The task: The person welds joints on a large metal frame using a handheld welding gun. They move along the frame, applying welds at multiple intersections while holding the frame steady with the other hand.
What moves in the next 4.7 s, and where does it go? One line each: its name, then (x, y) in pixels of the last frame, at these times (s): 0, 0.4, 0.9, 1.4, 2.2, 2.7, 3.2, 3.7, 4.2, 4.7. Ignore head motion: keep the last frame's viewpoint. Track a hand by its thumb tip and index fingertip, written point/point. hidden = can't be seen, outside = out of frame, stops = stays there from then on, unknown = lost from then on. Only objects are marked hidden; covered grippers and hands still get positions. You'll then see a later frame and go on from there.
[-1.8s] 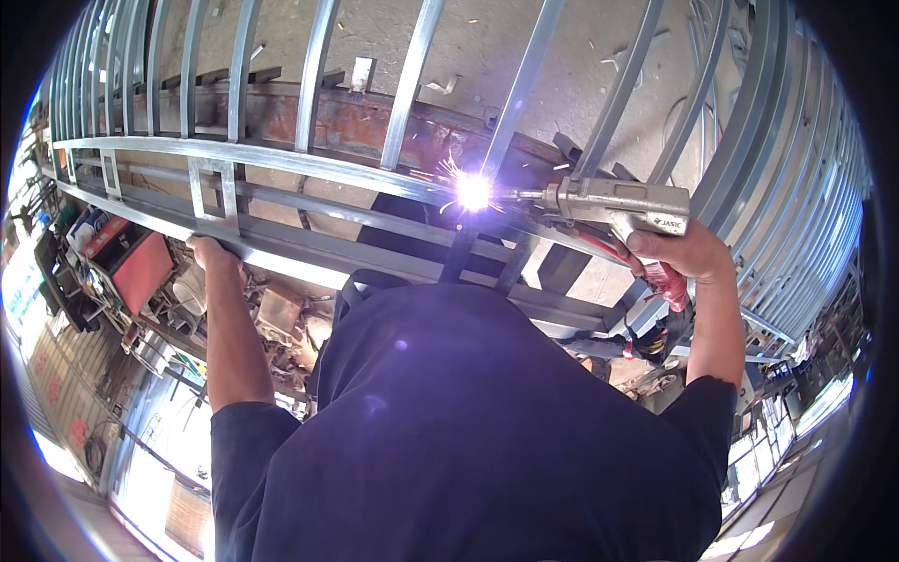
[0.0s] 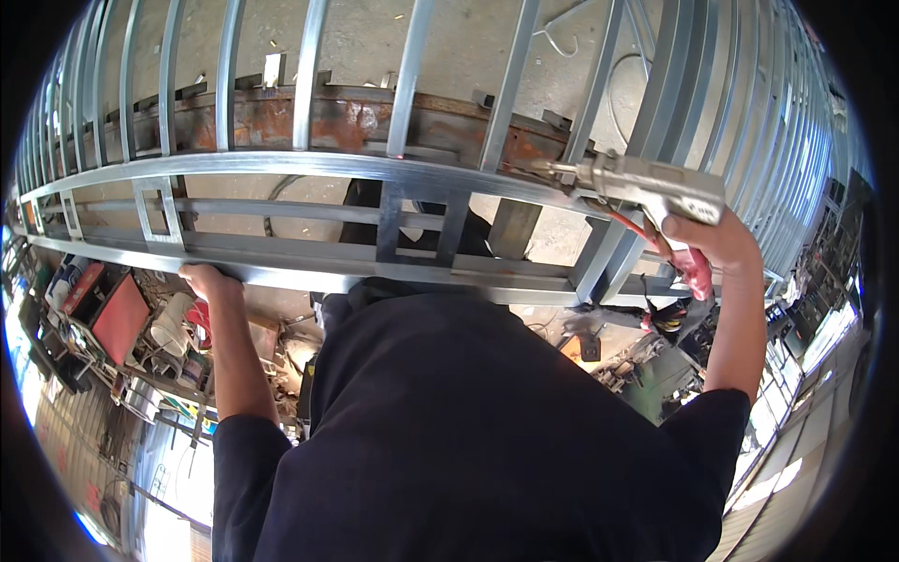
silver handheld laser welding gun: (646, 184) (611, 157) (611, 156) (616, 158) (668, 166) (689, 235) (675, 186) (661, 182) stops
left hand: (176, 264)/(195, 250) (174, 265)/(194, 256) (183, 258)/(186, 265) (185, 263)/(185, 266) (183, 259)/(184, 264) (179, 258)/(186, 260) (181, 261)/(198, 257) (183, 263)/(197, 260) (188, 258)/(194, 261) (187, 259)/(189, 267)
right hand: (664, 224)/(647, 196) (629, 189)/(619, 188) (629, 193)/(612, 183) (633, 193)/(607, 171) (683, 205)/(659, 184) (701, 268)/(679, 241) (692, 223)/(671, 200) (676, 215)/(656, 198) stops

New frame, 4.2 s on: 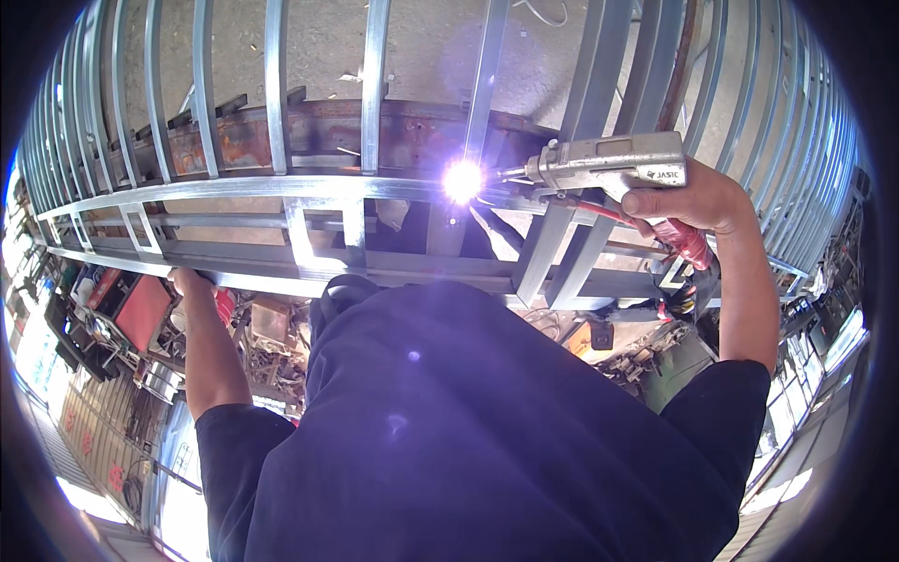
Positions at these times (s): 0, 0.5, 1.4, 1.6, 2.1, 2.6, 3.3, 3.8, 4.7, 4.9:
silver handheld laser welding gun: (607, 163) (612, 165) (617, 168) (618, 168) (620, 169) (625, 176) (441, 297) (353, 286) (353, 272) (354, 274)
left hand: (176, 260)/(184, 260) (176, 260)/(181, 266) (178, 259)/(184, 265) (178, 259)/(184, 263) (173, 265)/(186, 262) (172, 264)/(187, 263) (174, 258)/(191, 246) (176, 250)/(195, 240) (180, 241)/(195, 235) (180, 241)/(196, 236)
right hand: (624, 206)/(604, 173) (628, 208)/(611, 179) (637, 213)/(614, 183) (636, 214)/(612, 179) (637, 214)/(617, 186) (642, 217)/(625, 189) (438, 350)/(439, 265) (375, 304)/(341, 266) (378, 291)/(342, 255) (378, 293)/(341, 256)

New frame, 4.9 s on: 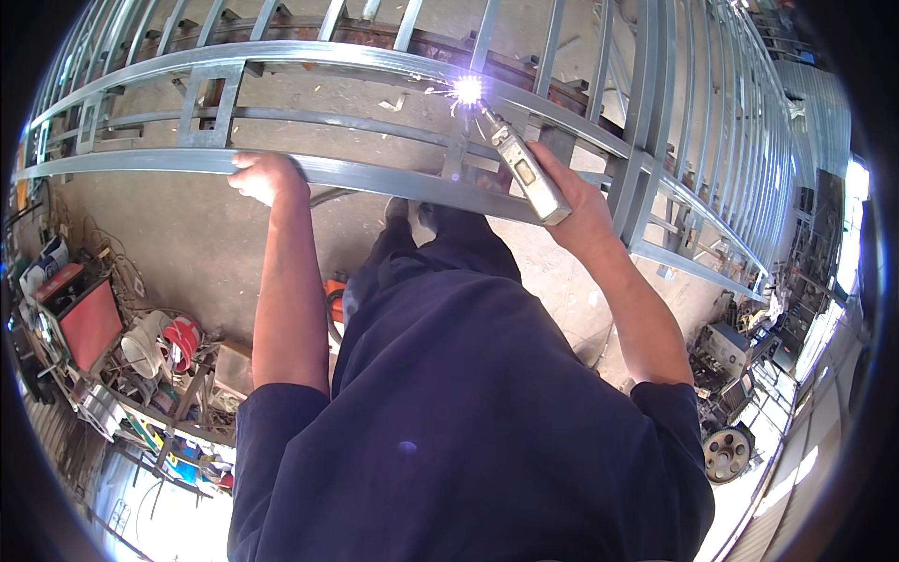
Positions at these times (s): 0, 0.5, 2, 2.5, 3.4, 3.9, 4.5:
silver handheld laser welding gun: (524, 170) (564, 199) (573, 195) (590, 190) (546, 155) stops
left hand: (234, 158)/(242, 172) (235, 158)/(242, 173) (234, 156)/(241, 172) (229, 164)/(240, 179) (225, 169)/(232, 192) stops
right hand: (533, 199)/(532, 140) (565, 227)/(572, 173) (577, 224)/(583, 167) (601, 231)/(585, 181) (569, 186)/(544, 166) (570, 184)/(545, 166) (573, 184)/(554, 171)

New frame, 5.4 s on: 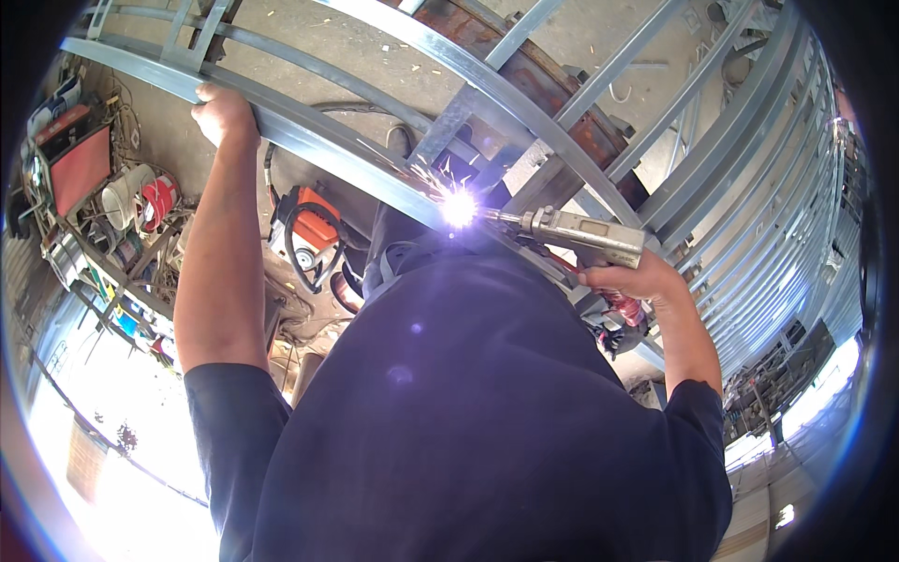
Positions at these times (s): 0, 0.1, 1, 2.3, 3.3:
silver handheld laser welding gun: (583, 233) (584, 234) (588, 239) (198, 14) (198, 30)
left hand: (201, 85)/(209, 102) (201, 85)/(211, 101) (202, 84)/(211, 100) (155, 44)/(160, 54) (159, 42)/(163, 52)
right hand: (585, 281)/(575, 248) (584, 279)/(575, 247) (590, 288)/(581, 254) (199, 55)/outside (209, 61)/(195, 1)

